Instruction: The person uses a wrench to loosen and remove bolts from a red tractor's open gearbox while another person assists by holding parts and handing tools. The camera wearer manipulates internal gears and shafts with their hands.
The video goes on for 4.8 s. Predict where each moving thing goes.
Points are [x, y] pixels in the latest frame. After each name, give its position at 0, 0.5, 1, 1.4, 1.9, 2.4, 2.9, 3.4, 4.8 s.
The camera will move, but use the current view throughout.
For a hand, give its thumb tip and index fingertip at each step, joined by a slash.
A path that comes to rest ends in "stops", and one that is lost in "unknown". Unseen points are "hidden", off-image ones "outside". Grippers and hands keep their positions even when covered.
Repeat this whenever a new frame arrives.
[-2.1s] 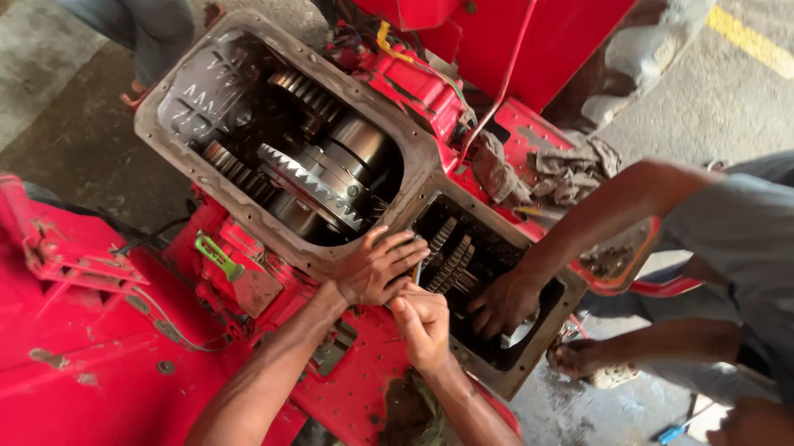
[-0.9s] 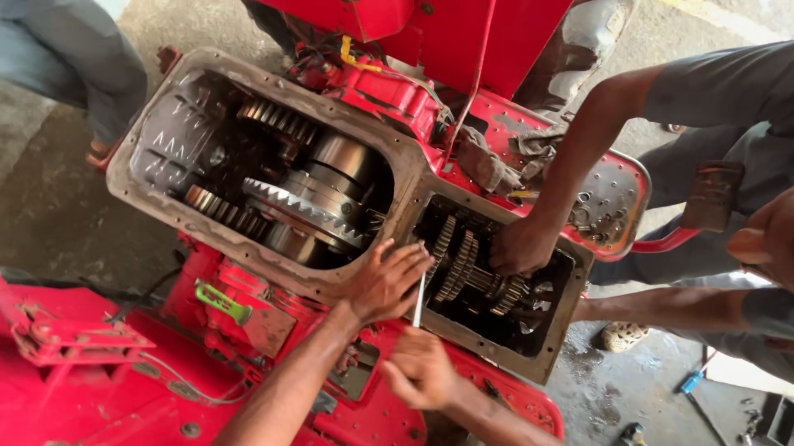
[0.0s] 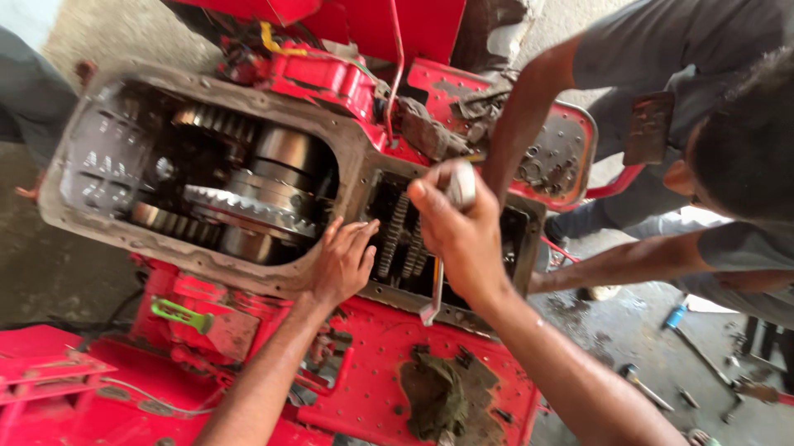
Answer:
large silver ring wrench with yellow stripe: [443, 250] [435, 166] [426, 162] [430, 174] [386, 287] [425, 163] [422, 205] [405, 240] [436, 209]
left hand: [374, 250]/[377, 223] [376, 241]/[376, 212] [382, 242]/[380, 210] [375, 238]/[377, 208] [372, 235]/[372, 207] [372, 233]/[373, 207] [374, 235]/[377, 210] [371, 235]/[372, 208] [399, 238]/[400, 228]
right hand: [428, 164]/[435, 172] [451, 111]/[439, 126] [441, 99]/[431, 113] [451, 133]/[443, 138] [383, 325]/[375, 311] [427, 121]/[428, 124] [409, 184]/[407, 185] [373, 244]/[369, 236] [428, 235]/[442, 212]

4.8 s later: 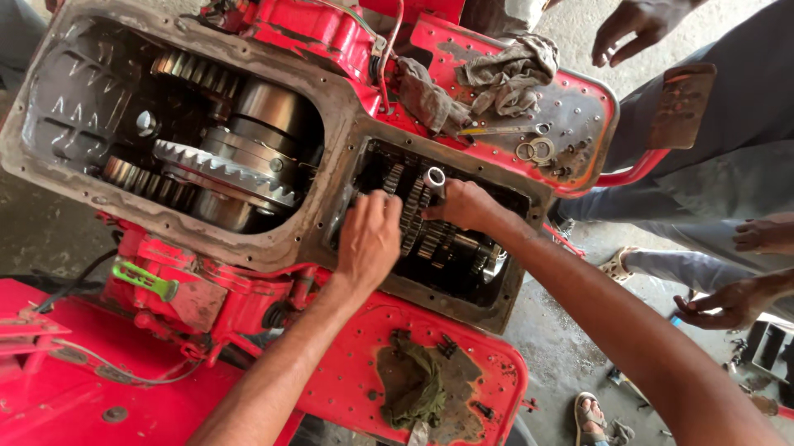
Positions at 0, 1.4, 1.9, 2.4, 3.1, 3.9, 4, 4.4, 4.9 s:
large silver ring wrench with yellow stripe: [433, 190] [411, 170] [416, 167] [375, 172] [400, 123] [421, 141] [425, 139] [424, 154] [430, 150]
left hand: [390, 219]/[392, 208] [402, 227]/[393, 227] [415, 225]/[401, 223] [380, 214]/[365, 201] [391, 216]/[386, 206] [360, 197]/[360, 162] [362, 200]/[362, 164] [369, 202]/[368, 166] [371, 192]/[372, 165]
right hand: [422, 217]/[439, 194] [404, 185]/[431, 177] [411, 189]/[429, 186] [399, 179]/[392, 172] [396, 140]/[415, 154] [417, 105]/[410, 104] [423, 103]/[416, 103] [421, 112]/[418, 111] [459, 93]/[455, 110]

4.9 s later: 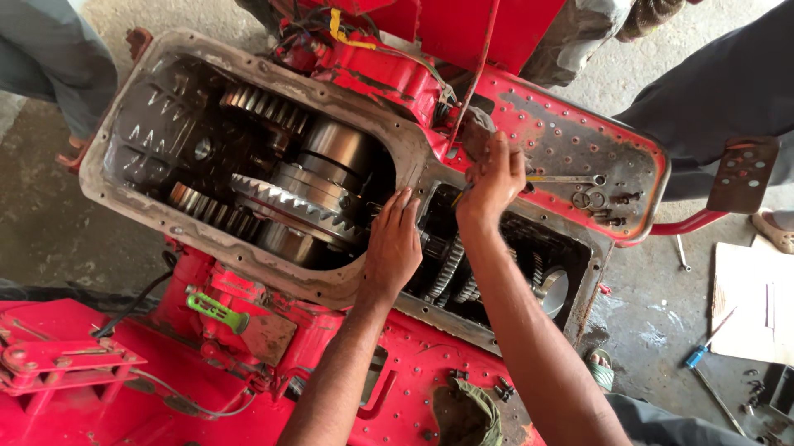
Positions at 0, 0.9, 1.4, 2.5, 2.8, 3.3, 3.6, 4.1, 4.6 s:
large silver ring wrench with yellow stripe: [473, 187] [475, 197] [446, 197] [437, 226] [438, 224] [417, 261] [442, 245] [470, 172] [471, 178]
left hand: [411, 225]/[414, 198] [435, 220]/[456, 191] [422, 213]/[435, 205] [430, 227]/[423, 222] [426, 228]/[430, 220] [426, 216]/[432, 215] [417, 212]/[434, 209] [396, 195]/[401, 165] [402, 192]/[391, 162]
right hand: [506, 135]/[500, 150] [485, 162]/[474, 181] [433, 154]/[439, 182] [420, 204]/[423, 223] [409, 219]/[415, 237] [404, 244]/[419, 270] [426, 240]/[444, 262] [495, 111]/[489, 149] [498, 118]/[494, 151]

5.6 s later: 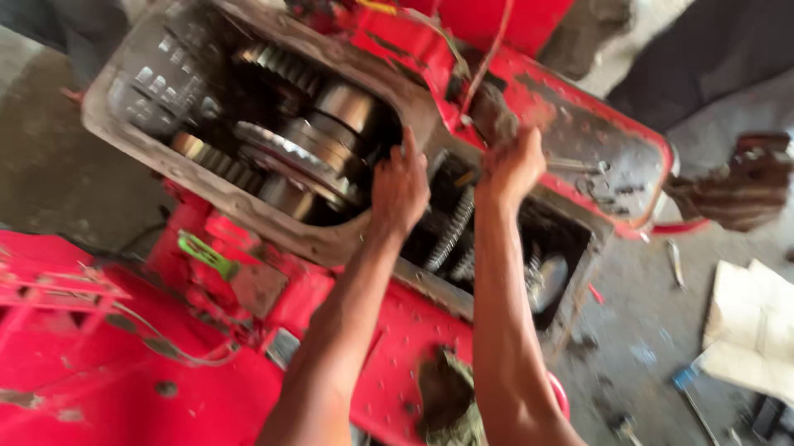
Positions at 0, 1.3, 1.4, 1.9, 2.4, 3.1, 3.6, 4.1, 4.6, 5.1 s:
large silver ring wrench with yellow stripe: [481, 173] [475, 184] [475, 188] [474, 184] [458, 189] [453, 204] [451, 209] [422, 247] [440, 225] [489, 166]
left hand: [423, 156]/[406, 125] [420, 168]/[406, 136] [422, 164]/[408, 132] [443, 200]/[473, 184] [436, 187]/[454, 185] [442, 193]/[456, 199] [442, 191]/[454, 200] [438, 200]/[450, 204] [404, 186]/[421, 166] [425, 155]/[400, 124]
right hand: [532, 126]/[517, 143] [517, 153]/[508, 174] [518, 158]/[507, 176] [506, 145]/[494, 180] [475, 152]/[472, 162] [454, 169]/[453, 175] [449, 179]/[446, 192] [416, 214]/[434, 247] [443, 206]/[448, 237] [528, 111]/[517, 145]

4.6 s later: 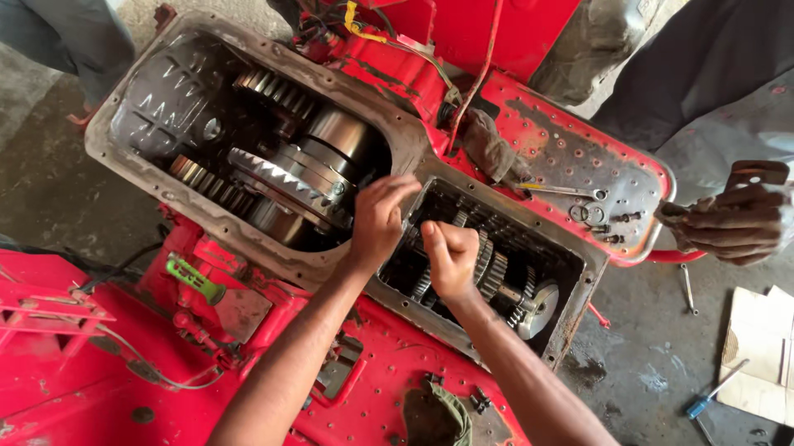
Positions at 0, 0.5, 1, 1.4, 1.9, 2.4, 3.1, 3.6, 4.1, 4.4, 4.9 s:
large silver ring wrench with yellow stripe: [434, 245] [484, 187] [474, 206] [442, 255] [454, 239] [468, 194] [433, 258] [477, 188] [428, 260] [431, 278] [466, 231]
left hand: [400, 205]/[417, 187] [422, 176]/[397, 145] [419, 163]/[397, 172] [417, 155]/[397, 168] [414, 155]/[396, 168] [411, 163]/[395, 177] [409, 161]/[393, 175] [413, 160]/[397, 172] [422, 169]/[393, 179] [425, 175]/[394, 184] [426, 175]/[403, 183]
right hand: [437, 227]/[443, 257] [521, 134]/[511, 166] [518, 167]/[508, 196] [471, 236]/[456, 261] [479, 221]/[466, 250] [518, 142]/[509, 165] [447, 243]/[443, 274] [520, 129]/[519, 156] [426, 257]/[427, 281] [410, 291]/[426, 262] [453, 224]/[457, 223]

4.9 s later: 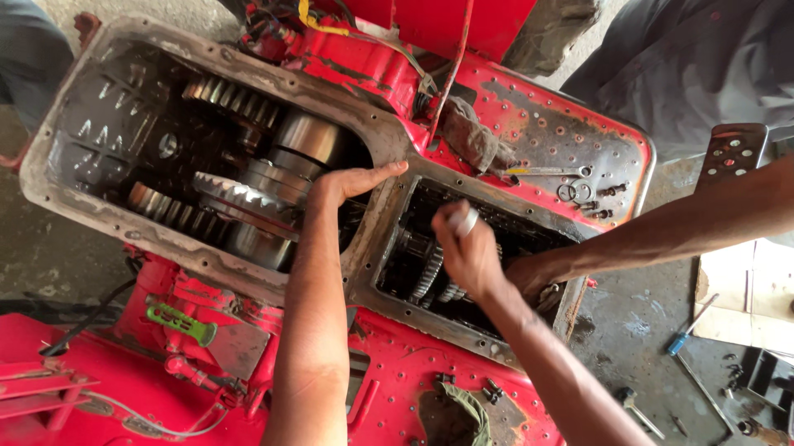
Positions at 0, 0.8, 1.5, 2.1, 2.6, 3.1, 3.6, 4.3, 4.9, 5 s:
large silver ring wrench with yellow stripe: [452, 224] [464, 192] [468, 183] [433, 285] [440, 376] [438, 385] stops
right hand: [438, 220]/[442, 218] [456, 185]/[454, 194] [460, 178]/[454, 187] [429, 298]/[429, 289] [409, 371]/[417, 359] [416, 392]/[413, 371] [422, 216]/[425, 212] [423, 214]/[425, 212] [409, 199]/[401, 191] [407, 200]/[400, 193]

